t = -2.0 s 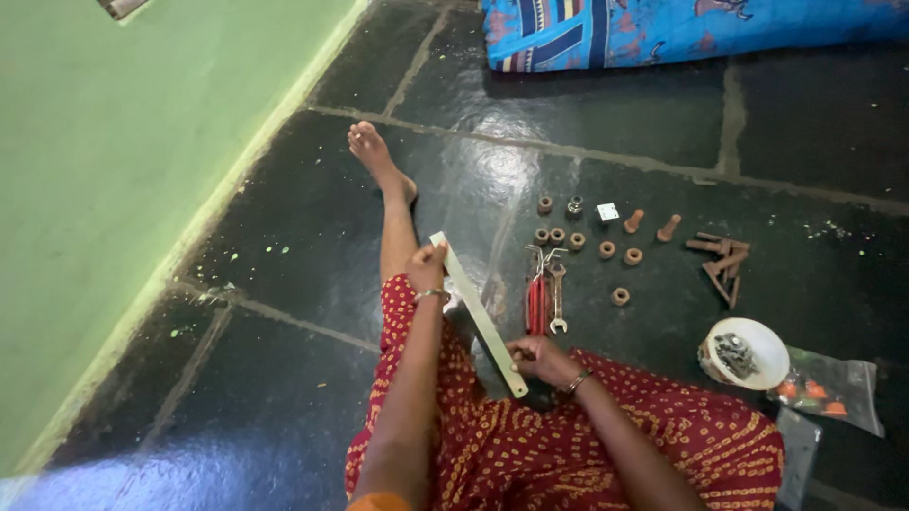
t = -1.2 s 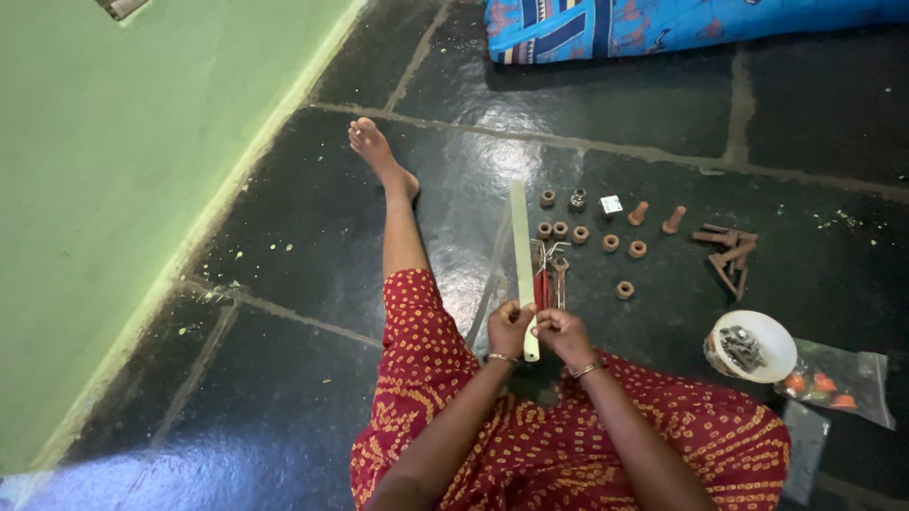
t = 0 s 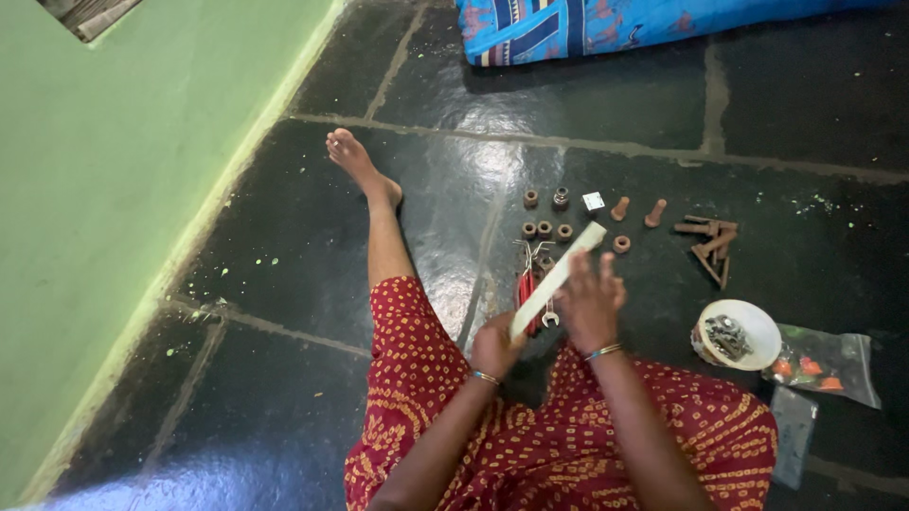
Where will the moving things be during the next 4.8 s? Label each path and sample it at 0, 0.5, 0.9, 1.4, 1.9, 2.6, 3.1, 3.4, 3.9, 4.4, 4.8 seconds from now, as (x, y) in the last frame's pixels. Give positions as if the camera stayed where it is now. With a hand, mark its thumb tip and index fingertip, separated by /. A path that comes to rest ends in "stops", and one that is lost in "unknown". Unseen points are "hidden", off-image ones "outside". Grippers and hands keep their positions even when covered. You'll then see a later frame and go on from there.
long steel ruler: (551, 285) (522, 280) (564, 313) (482, 271) (474, 276) (463, 285) (453, 259) stops
small flat metal plate: (481, 295) (481, 295) (481, 295) (481, 295) (481, 295) (481, 295) (481, 295) (483, 289) (487, 301) (515, 318) (526, 324)
left hand: (521, 333)/(520, 317) (508, 313)/(518, 326) (536, 339)/(545, 358) (443, 296)/(498, 301) (480, 301)/(492, 295) (464, 287)/(462, 284) (454, 282)/(445, 267) (495, 314)/(477, 306) (489, 316)/(478, 313) (520, 336)/(513, 319) (525, 342)/(526, 325)
right hand: (556, 288)/(572, 251) (513, 330)/(511, 289) (590, 269)/(613, 237) (477, 367)/(473, 320) (476, 358)/(472, 320) (506, 374)/(515, 364) (509, 377)/(517, 363) (509, 378)/(515, 362) (510, 375)/(513, 357) (520, 324)/(527, 308) (537, 308)/(541, 305)

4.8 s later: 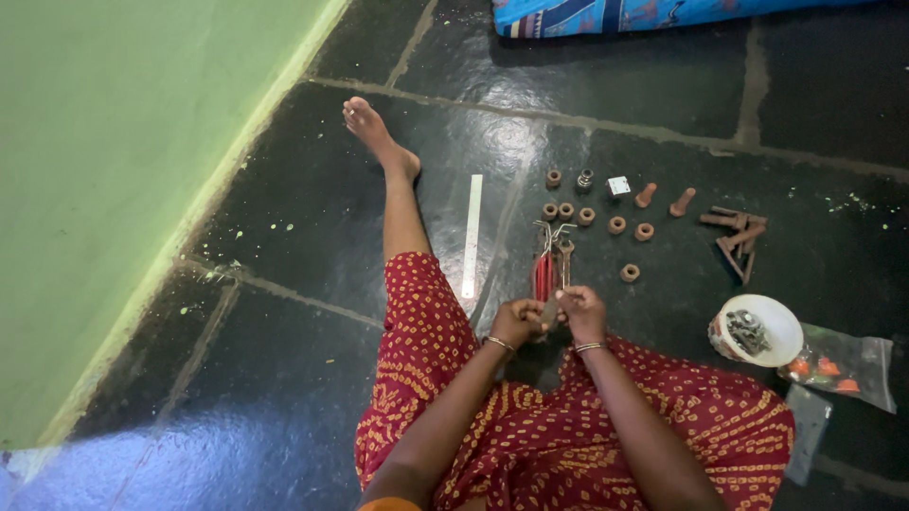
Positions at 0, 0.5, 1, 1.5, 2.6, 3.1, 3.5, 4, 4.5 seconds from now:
small flat metal plate: (551, 309) (551, 301) (552, 304) (536, 306) (535, 299) (523, 292) (529, 300) (488, 274) (476, 258)
left hand: (543, 327)/(545, 310) (546, 322)/(543, 309) (542, 315)/(539, 315) (536, 312)/(531, 302) (529, 302)/(540, 300) (517, 305)/(523, 297) (523, 304)/(530, 301) (485, 278)/(486, 269) (478, 292)/(466, 275)
right hand: (558, 293)/(562, 291) (541, 306)/(548, 304) (566, 294)/(561, 290) (540, 313)/(532, 311) (534, 314)/(539, 276) (520, 323)/(521, 290) (525, 327)/(532, 291) (525, 348)/(531, 313) (525, 355)/(530, 324)

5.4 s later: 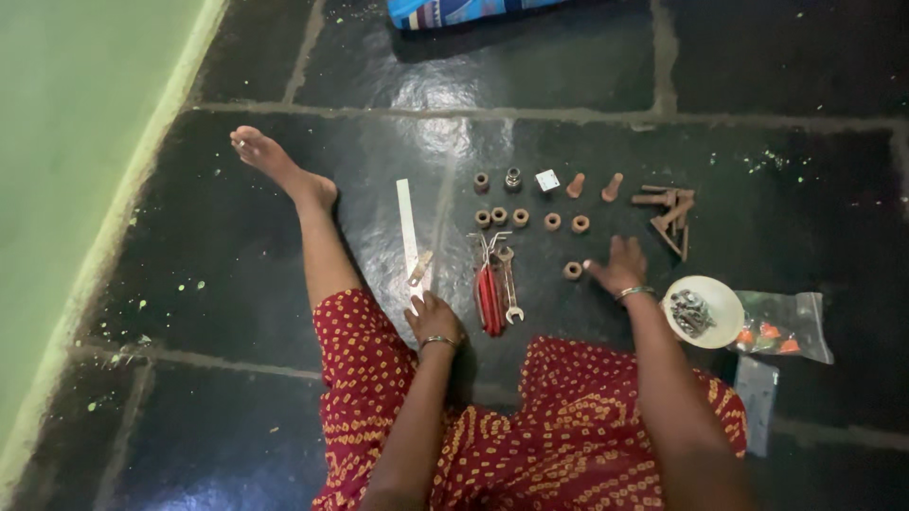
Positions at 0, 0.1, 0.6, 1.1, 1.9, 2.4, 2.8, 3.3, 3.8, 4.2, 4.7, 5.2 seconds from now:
rusty L-shaped hinge pin: (662, 223) (662, 223) (666, 232) (624, 264) (519, 299) (475, 368) (505, 307) (483, 363) (491, 310) (491, 351) (505, 306) (472, 375)
left hand: (449, 323)/(432, 300) (443, 311)/(432, 298) (444, 313)/(436, 302) (447, 322)/(436, 304) (512, 313)/(507, 307) (493, 316)/(491, 324) (489, 304)/(495, 326) (500, 313)/(489, 315) (479, 296)/(499, 302) (496, 314)/(494, 305) (487, 301)/(491, 321) (500, 317)/(495, 341)
right hand: (585, 263)/(616, 234) (597, 253)/(646, 229) (629, 256)/(677, 234) (623, 257)/(629, 261) (549, 291)/(543, 299) (498, 368)/(499, 380) (528, 309)/(523, 316) (495, 382)/(514, 389) (520, 323)/(512, 335) (503, 353)/(518, 361) (530, 308)/(529, 324) (500, 376)/(499, 388)

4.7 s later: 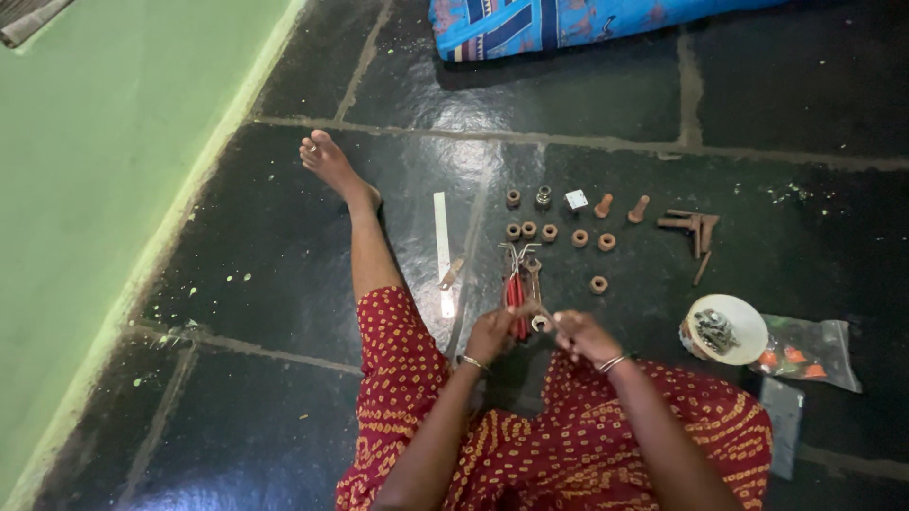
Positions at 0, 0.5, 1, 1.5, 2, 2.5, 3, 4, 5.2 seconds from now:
rusty L-shaped hinge pin: (531, 308) (499, 369) (522, 332) (522, 310) (515, 343) (519, 307) (517, 352) (500, 373) (514, 326)
left hand: (511, 307)/(513, 327) (523, 323)/(517, 346) (503, 309)/(498, 327) (511, 306)/(527, 324) (501, 307)/(495, 327) (507, 302)/(526, 324) (522, 319)/(508, 324) (517, 329)/(516, 342) (495, 305)/(503, 325)
right hand: (553, 314)/(550, 331) (524, 375)/(521, 388) (533, 357)/(538, 354) (553, 323)/(540, 335) (531, 367)/(547, 373) (546, 315)/(534, 329) (527, 381)/(534, 379) (526, 375)/(522, 390) (542, 316)/(536, 328)

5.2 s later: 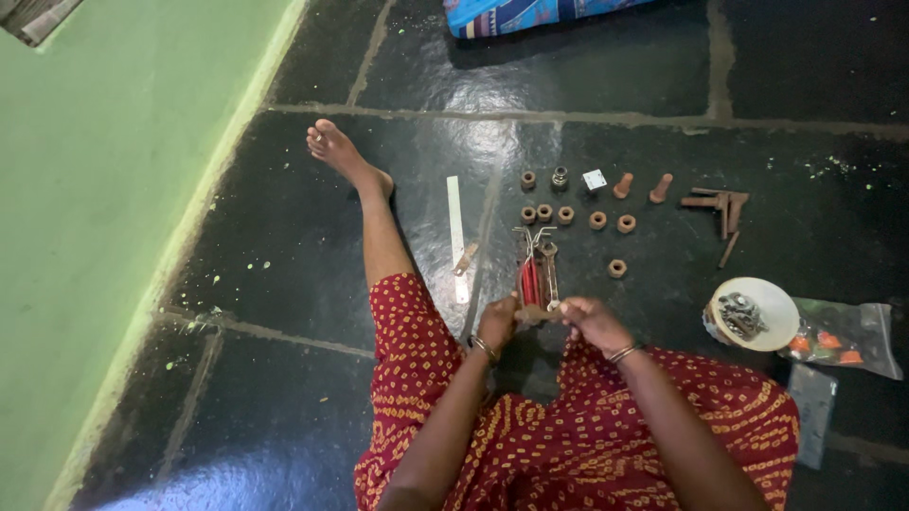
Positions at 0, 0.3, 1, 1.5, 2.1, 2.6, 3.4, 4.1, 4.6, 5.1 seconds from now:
rusty L-shaped hinge pin: (533, 314) (535, 298) (528, 305) (539, 293) (533, 327) (533, 337) (544, 315) (533, 304) (531, 337) (535, 298)
left hand: (513, 293)/(522, 313) (515, 293)/(524, 315) (516, 291)/(523, 309) (512, 291)/(514, 306) (538, 326)/(536, 326) (519, 306)/(511, 315) (528, 303)/(522, 320) (523, 304)/(529, 322) (516, 304)/(509, 319) (519, 297)/(534, 321)
right hand: (560, 304)/(555, 316) (562, 297)/(560, 297) (563, 296)/(553, 309) (551, 303)/(549, 311) (554, 320)/(544, 337) (548, 359)/(545, 347) (555, 338)/(564, 343) (564, 306)/(553, 316) (548, 358)/(552, 354) (573, 302)/(555, 315)

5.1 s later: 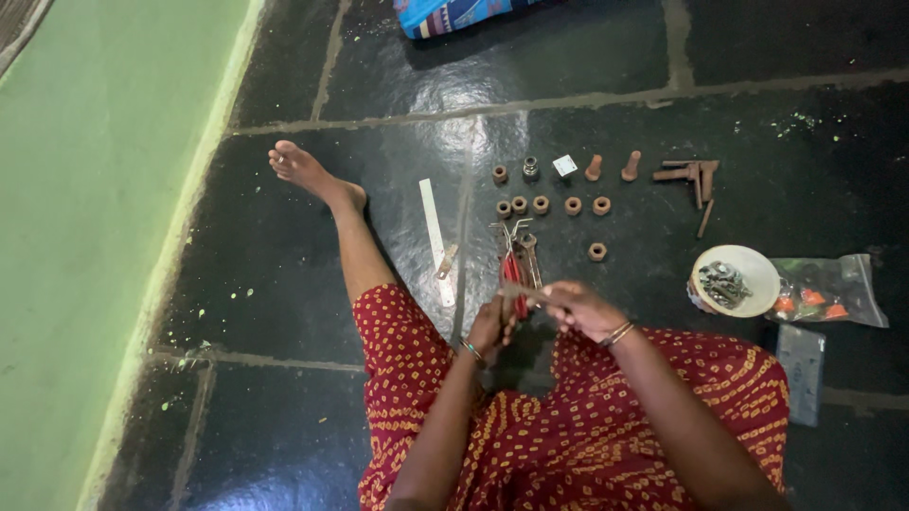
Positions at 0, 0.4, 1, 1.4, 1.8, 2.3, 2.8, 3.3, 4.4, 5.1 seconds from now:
rusty L-shaped hinge pin: (514, 291) (525, 298) (503, 350) (518, 292) (520, 290) (547, 259) (555, 274) (540, 272) stops
rusty L-shaped hinge pin: (690, 173) (690, 173) (690, 173) (690, 173) (690, 173) (690, 173) (690, 173) (690, 173) (690, 173) (649, 239)
left hand: (499, 291)/(517, 314) (505, 296)/(509, 318) (524, 303)/(524, 313) (510, 298)/(515, 309) (497, 292)/(505, 314) (509, 296)/(517, 306) (514, 302)/(517, 310) (519, 307)/(524, 310) (537, 324)/(536, 324) (543, 331)/(543, 329)
right hand: (549, 291)/(534, 306) (543, 318)/(553, 325) (529, 351)/(533, 366) (552, 285)/(548, 299) (549, 290)/(544, 308) (574, 269)/(568, 272) (585, 275)/(577, 276) (564, 291)/(550, 275) (647, 232)/(692, 203) (647, 232)/(653, 216)

